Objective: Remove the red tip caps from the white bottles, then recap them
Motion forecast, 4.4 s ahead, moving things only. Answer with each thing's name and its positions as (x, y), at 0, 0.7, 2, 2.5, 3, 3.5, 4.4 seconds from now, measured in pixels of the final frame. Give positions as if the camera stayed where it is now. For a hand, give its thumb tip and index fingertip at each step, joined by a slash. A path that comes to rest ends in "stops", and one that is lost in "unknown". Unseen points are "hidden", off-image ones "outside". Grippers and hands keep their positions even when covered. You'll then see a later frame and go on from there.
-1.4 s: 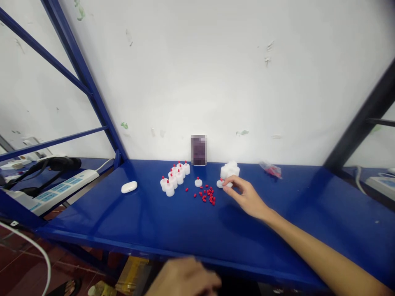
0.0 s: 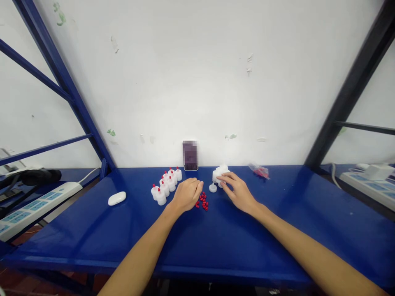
white plastic nozzle bottle top: hidden hidden (215, 193) (226, 201) (212, 181) hidden hidden
left hand: (202, 182)/(198, 191) (203, 190)/(203, 189) (210, 194)/(212, 194) (197, 185)/(198, 188) (200, 189)/(201, 185) (198, 183)/(201, 180) (192, 179)/(197, 178)
right hand: (222, 182)/(215, 178) (217, 191)/(210, 184) (214, 192)/(210, 190) (212, 195)/(219, 201) (214, 195)/(210, 177) (215, 198)/(211, 181) (217, 196)/(211, 184)

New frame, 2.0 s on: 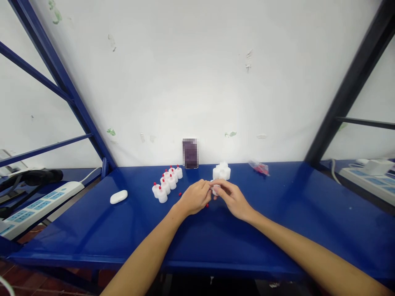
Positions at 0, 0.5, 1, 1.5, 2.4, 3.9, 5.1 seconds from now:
white plastic nozzle bottle top: (215, 190) (226, 197) (213, 179) hidden hidden hidden hidden
white plastic nozzle bottle top: hidden hidden hidden hidden hidden (163, 191) (206, 197)
left hand: (210, 191)/(213, 191) (198, 183)/(199, 185) (200, 186)/(201, 183) (198, 180)/(201, 178) (193, 176)/(197, 176) (164, 184)/(159, 187) (201, 186)/(194, 196)
right hand: (215, 189)/(211, 187) (213, 192)/(219, 198) (215, 193)/(211, 175) (216, 195)/(211, 178) (217, 193)/(212, 182) (216, 198)/(209, 198) (237, 200)/(230, 194)

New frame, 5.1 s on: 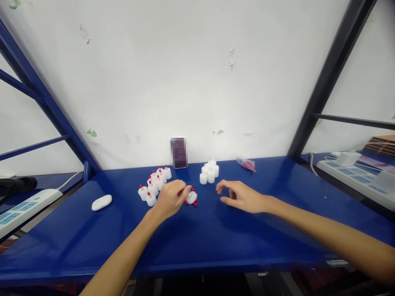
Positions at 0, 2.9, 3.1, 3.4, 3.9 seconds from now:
white plastic nozzle bottle top: (192, 197) hidden (203, 226) (207, 215) (205, 173)
left hand: (187, 186)/(180, 198) (173, 254)/(179, 238) (197, 228)/(194, 221) (201, 215)/(196, 216) (188, 202)/(194, 190)

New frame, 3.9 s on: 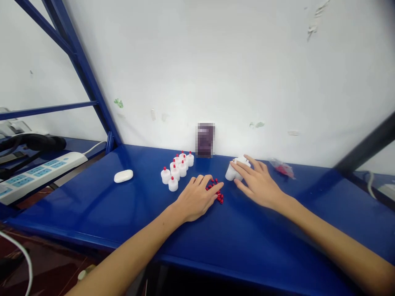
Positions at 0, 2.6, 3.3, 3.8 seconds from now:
white plastic nozzle bottle top: (173, 184) (174, 183) (227, 190) (241, 185)
left hand: (217, 197)/(223, 185) (191, 261)/(196, 277) (218, 190)/(217, 192) (211, 189)/(210, 191)
right hand: (238, 179)/(232, 164) (176, 193)/(174, 186) (233, 185)/(227, 190) (239, 192)/(236, 188)

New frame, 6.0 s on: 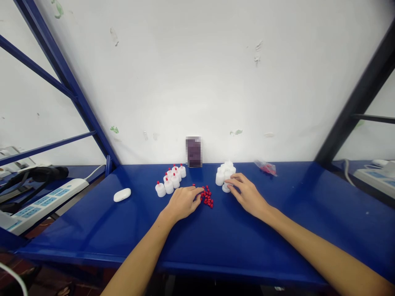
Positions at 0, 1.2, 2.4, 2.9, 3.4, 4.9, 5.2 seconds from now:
white plastic nozzle bottle top: (160, 188) (160, 188) (159, 190) (243, 182) (227, 190) (228, 181) hidden
left hand: (199, 193)/(204, 189) (217, 293)/(219, 282) unknown
right hand: (230, 186)/(223, 183) (217, 195)/(210, 194) (165, 196)/(159, 190) (247, 184)/(241, 182) (227, 182)/(224, 185) (228, 185)/(225, 185) (231, 186)/(228, 188)

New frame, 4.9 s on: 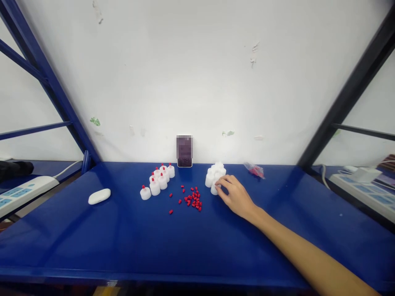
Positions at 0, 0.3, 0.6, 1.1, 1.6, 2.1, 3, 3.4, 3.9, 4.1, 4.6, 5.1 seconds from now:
white plastic nozzle bottle top: (145, 192) (145, 192) (145, 192) (144, 195) (178, 193) (215, 190) (220, 205) (220, 179) (219, 184) (218, 185) hidden hidden
white plastic nozzle bottle top: hidden hidden hidden hidden hidden (147, 199) (147, 199) (147, 199) (147, 199) (147, 199) (147, 199) (169, 191)
right hand: (218, 188)/(215, 189) (221, 190)/(218, 192) (196, 210)/(192, 210) (137, 211)/(140, 198) (189, 199)/(183, 203) (209, 193)/(212, 193) (205, 200)/(217, 206) (226, 180)/(222, 178) (219, 185)/(217, 184) (218, 186)/(216, 186) (220, 191)/(219, 193) (212, 203)/(209, 192)

